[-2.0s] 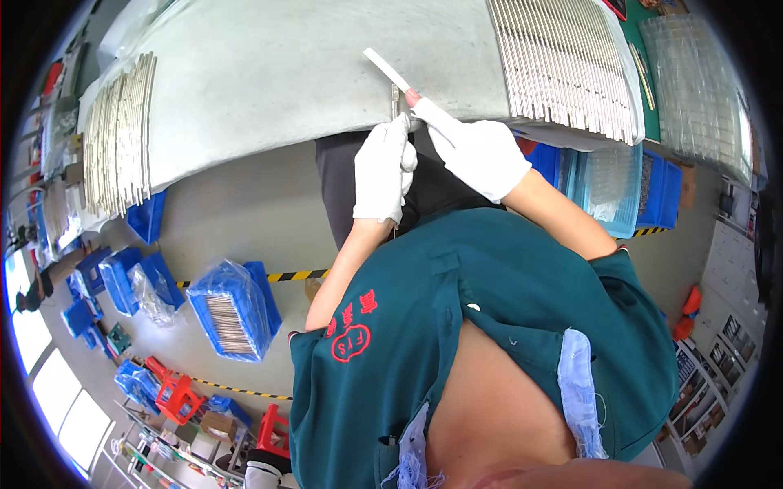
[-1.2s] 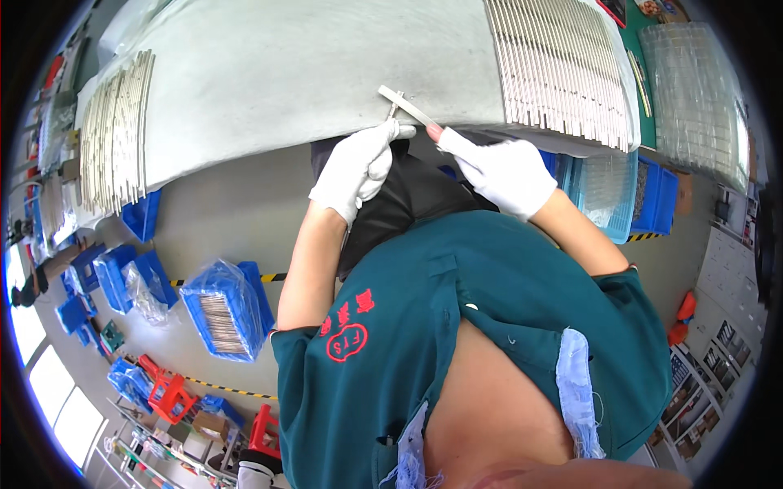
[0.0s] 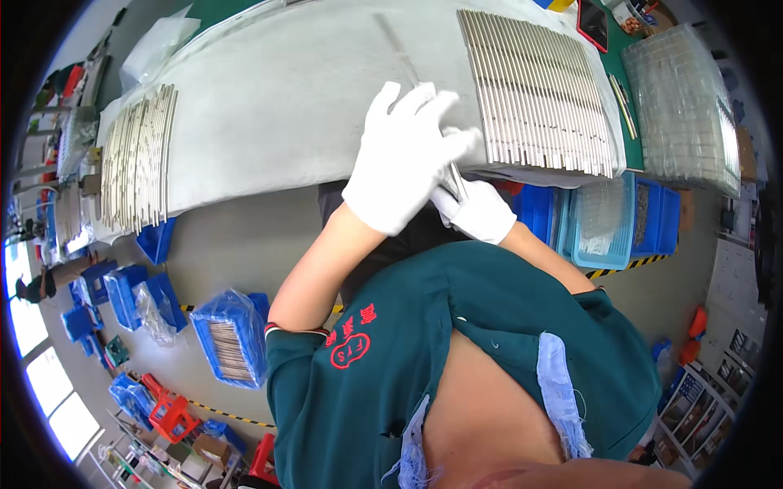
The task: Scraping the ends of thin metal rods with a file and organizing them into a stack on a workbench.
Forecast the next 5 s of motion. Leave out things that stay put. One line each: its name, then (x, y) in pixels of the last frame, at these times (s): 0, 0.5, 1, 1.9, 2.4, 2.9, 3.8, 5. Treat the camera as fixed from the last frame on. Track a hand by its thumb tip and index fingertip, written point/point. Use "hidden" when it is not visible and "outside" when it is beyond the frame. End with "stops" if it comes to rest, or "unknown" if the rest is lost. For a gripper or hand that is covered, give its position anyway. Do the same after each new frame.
flat metal file: (440, 134) (436, 144) (449, 119) (428, 148) (441, 124) (421, 173) (409, 150) (424, 176)
thin metal rod: (427, 106) (471, 88) stops
thin metal rod: (166, 153) (166, 153) (182, 145) (340, 210) (354, 210) (341, 212) stops
left hand: (441, 150)/(469, 132) (411, 97)/(423, 67) (195, 121)/(182, 120) (364, 179)/(376, 184) (374, 178)/(389, 179) (373, 178)/(380, 179) stops
right hand: (434, 195)/(428, 169) (448, 185)/(441, 151) (458, 157)/(451, 124) (453, 193)/(439, 151) (457, 167)/(448, 135) (458, 206)/(437, 184) (447, 189)/(422, 164) (457, 206)/(431, 181)

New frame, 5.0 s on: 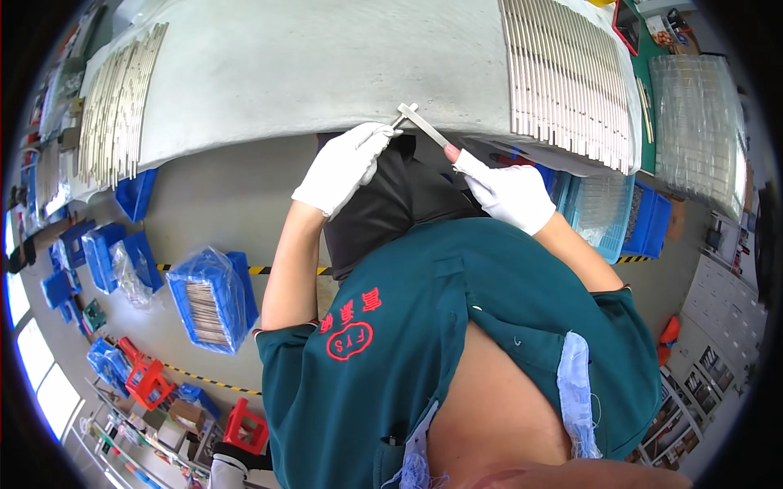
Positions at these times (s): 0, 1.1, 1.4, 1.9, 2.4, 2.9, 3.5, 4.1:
flat metal file: (439, 139) (440, 135) (431, 110) (408, 114) (445, 119) (417, 107) (423, 113) (410, 92)
thin metal rod: (349, 169) (355, 167) (364, 169) (367, 165) (387, 168) (396, 170) stops
left hand: (388, 136)/(393, 137) (388, 132)/(396, 136) (390, 135)/(404, 137) (387, 134)/(397, 137) (398, 126)/(418, 138) (400, 123)/(410, 150) stops
right hand: (470, 175)/(446, 146) (469, 168)/(444, 142) (463, 160)/(444, 126) (460, 159)/(425, 128) (476, 174)/(464, 149) (448, 165)/(428, 121) (449, 166)/(432, 118) (438, 159)/(422, 113)

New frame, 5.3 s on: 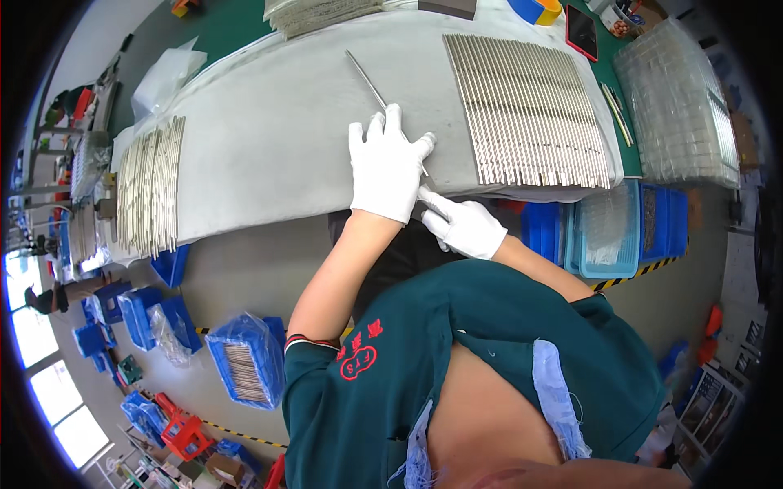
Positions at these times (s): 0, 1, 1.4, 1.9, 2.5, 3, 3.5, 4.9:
flat metal file: hidden (412, 169) (414, 143) (415, 134) (423, 179) (412, 199) (417, 191) (399, 186)
thin metal rod: (391, 119) (451, 122) stops
thin metal rod: (177, 180) (177, 180) (200, 173) (342, 187) (350, 240) (353, 242) (351, 247) (362, 238)
left hand: (418, 156)/(429, 136) (200, 166)/(184, 167) (211, 145)/(207, 148) (362, 168)/(368, 167) (369, 225)/(371, 209) (373, 227)/(372, 207) (375, 229)/(375, 205) (378, 225)/(380, 208)
right hand: (427, 216)/(415, 192) (433, 208)/(420, 175) (429, 190)/(421, 152) (434, 180)/(424, 146) (454, 222)/(437, 201) (449, 229)/(419, 207) (451, 221)/(422, 196) (441, 220)/(411, 199)

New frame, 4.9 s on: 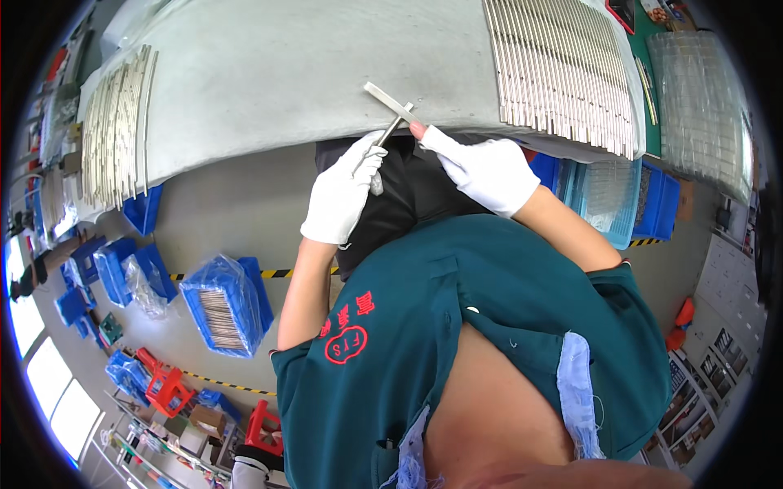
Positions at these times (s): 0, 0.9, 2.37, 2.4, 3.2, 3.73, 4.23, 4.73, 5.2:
flat metal file: (405, 115) (433, 127) (414, 117) (410, 114) (414, 89) (414, 113) (401, 97) (392, 99) (384, 101)
thin metal rod: (358, 172) (356, 174) (389, 185) (389, 187) (394, 176) (390, 183) (374, 172) (454, 33) (485, 37)
left hand: (377, 158)/(380, 139) (378, 158)/(381, 140) (396, 154)/(398, 139) (396, 153)/(397, 138) (401, 153)/(401, 138) (397, 152)/(398, 139) (388, 149)/(394, 108) (433, 62)/(446, 52) (236, 37)/(206, 24)
right hand: (450, 159)/(419, 131) (464, 165)/(435, 132) (453, 171)/(427, 131) (450, 169)/(423, 126) (439, 153)/(423, 106) (449, 169)/(419, 126) (424, 155)/(410, 115) (410, 154)/(394, 113) (408, 149)/(388, 112)

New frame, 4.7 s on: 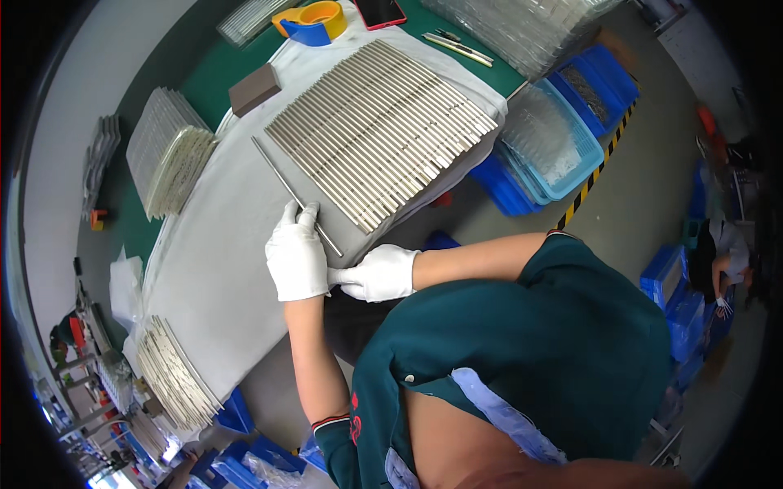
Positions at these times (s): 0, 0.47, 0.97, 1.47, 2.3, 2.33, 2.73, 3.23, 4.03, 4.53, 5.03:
flat metal file: (310, 267) (307, 272) (303, 277) (298, 261) (329, 247) (330, 246) (348, 236) (328, 271) (351, 261) (334, 266) (325, 258)
thin metal rod: (297, 199) (312, 187) stops
thin metal rod: (190, 364) (190, 364) (189, 355) (190, 346) (308, 336) (309, 335) (323, 329) (321, 332) stops
left hand: (307, 227)/(311, 208) (204, 284)/(180, 286) (182, 338)/(177, 348) (181, 334)/(180, 333) (298, 304)/(317, 308) (305, 304)/(324, 308) (326, 294)/(338, 293) (327, 295)/(333, 291) stops
right hand: (351, 290)/(318, 276) (349, 286)/(317, 276) (344, 287)/(310, 279) (338, 276)/(309, 269) (367, 268)/(342, 248) (368, 267)/(343, 247) (396, 255)/(394, 249) (375, 275)/(339, 277) (390, 267)/(353, 267) (380, 272)/(340, 273) (374, 269)/(339, 268)

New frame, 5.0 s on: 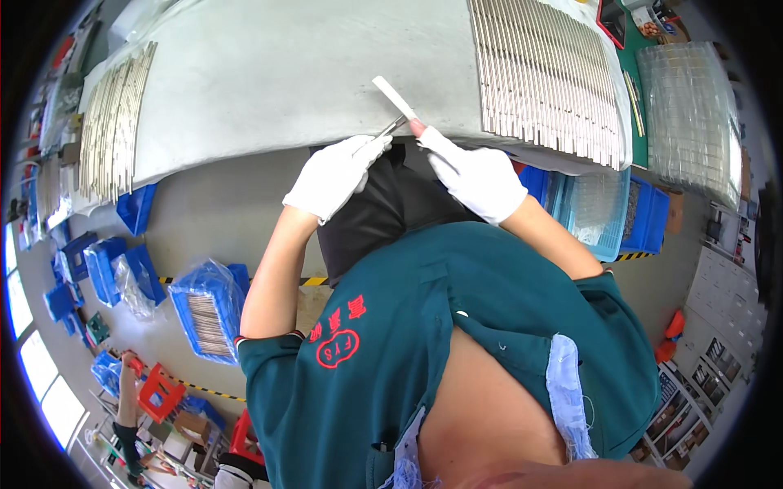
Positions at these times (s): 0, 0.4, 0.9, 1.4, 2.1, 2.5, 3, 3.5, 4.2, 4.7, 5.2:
flat metal file: (409, 114) (413, 131) (403, 121) (427, 139) (419, 140) (439, 124) (406, 111) (412, 122) (414, 96) (423, 107) (431, 117)
thin metal rod: (334, 174) (341, 169) (341, 169) (342, 173) (346, 169) (374, 180) (384, 184) (386, 184) (383, 179) (421, 56) (470, 49)
left hand: (383, 154)/(386, 148) (382, 137)/(397, 149) (379, 138)/(396, 146) (380, 138)/(397, 148) (379, 137)/(393, 146) (393, 140)/(411, 148) (396, 139)/(408, 153) (397, 139)/(410, 154) (397, 139)/(413, 146) (441, 101)/(469, 76) (432, 71)/(448, 47)
right hand: (439, 165)/(415, 135) (449, 173)/(421, 141) (441, 165)/(412, 134) (456, 174)/(430, 143) (451, 177)/(421, 146) (459, 175)/(443, 135) (438, 168)/(417, 119) (440, 173)/(415, 126) (429, 154)/(417, 105) (431, 165)/(424, 143) (441, 154)/(430, 120)

